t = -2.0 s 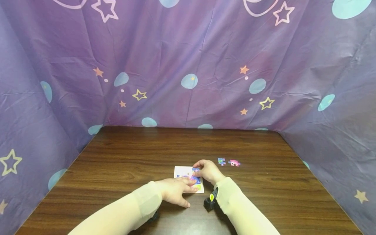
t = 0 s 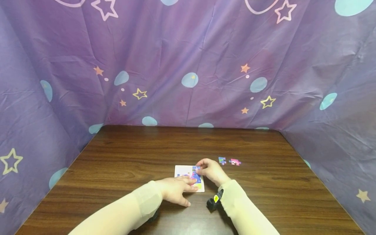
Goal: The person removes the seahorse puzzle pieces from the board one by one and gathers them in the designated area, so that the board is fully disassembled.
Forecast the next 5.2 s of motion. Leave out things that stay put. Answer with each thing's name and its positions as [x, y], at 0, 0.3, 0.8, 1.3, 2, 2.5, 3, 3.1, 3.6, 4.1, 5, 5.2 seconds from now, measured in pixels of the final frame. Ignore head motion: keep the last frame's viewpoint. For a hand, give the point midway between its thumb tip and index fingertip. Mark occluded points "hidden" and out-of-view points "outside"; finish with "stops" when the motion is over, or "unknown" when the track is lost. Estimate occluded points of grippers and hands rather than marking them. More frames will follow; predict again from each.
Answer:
dark blue corner puzzle piece: [196, 170] [196, 170] [197, 168] [204, 166] [227, 162] [242, 160] [248, 161] stops
right hand: [202, 168] [202, 168] [203, 165] [209, 163] [231, 158] [244, 156] [251, 157] [251, 158] [253, 159] [254, 160] [232, 157] [216, 164]

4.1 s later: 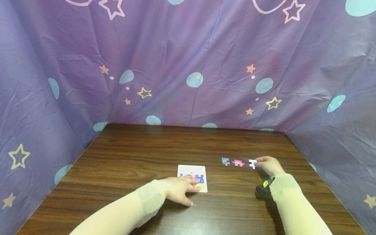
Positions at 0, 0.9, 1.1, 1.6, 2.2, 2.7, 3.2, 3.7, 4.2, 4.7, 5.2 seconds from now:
right hand: [258, 162] [236, 158] [219, 164] [206, 177] [206, 176] [206, 177] [198, 172] [189, 175] stops

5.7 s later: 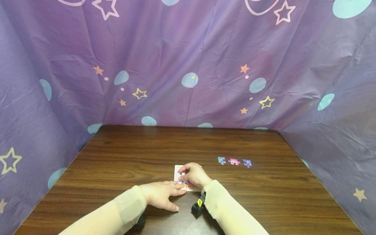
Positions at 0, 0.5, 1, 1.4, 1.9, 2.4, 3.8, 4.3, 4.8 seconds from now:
blue and white puzzle piece: [180, 176] [181, 176] [181, 176] [181, 175] [181, 176] [181, 176] [180, 175] [182, 173] [196, 169]
right hand: [184, 175] [186, 175] [186, 175] [187, 175] [187, 176] [186, 175] [186, 172] [189, 168] [203, 166]

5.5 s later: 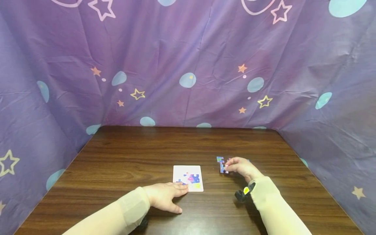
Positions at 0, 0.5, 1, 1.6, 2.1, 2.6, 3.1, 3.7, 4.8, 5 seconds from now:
right hand: [229, 166] [231, 172] [229, 169] [200, 169] [192, 175] stops

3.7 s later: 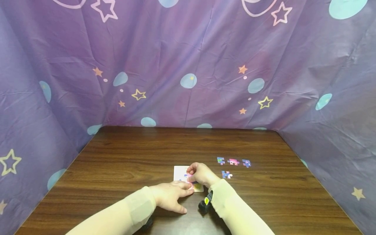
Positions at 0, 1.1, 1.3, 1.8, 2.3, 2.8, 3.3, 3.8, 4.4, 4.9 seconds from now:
pink and white puzzle piece: [188, 177] [188, 175] [189, 176] [189, 176] [189, 176] [189, 175] [191, 173] [204, 170] [229, 169] [238, 173]
right hand: [193, 176] [193, 175] [193, 174] [194, 175] [194, 173] [194, 171] [195, 168] [209, 165] [233, 163] [241, 166]

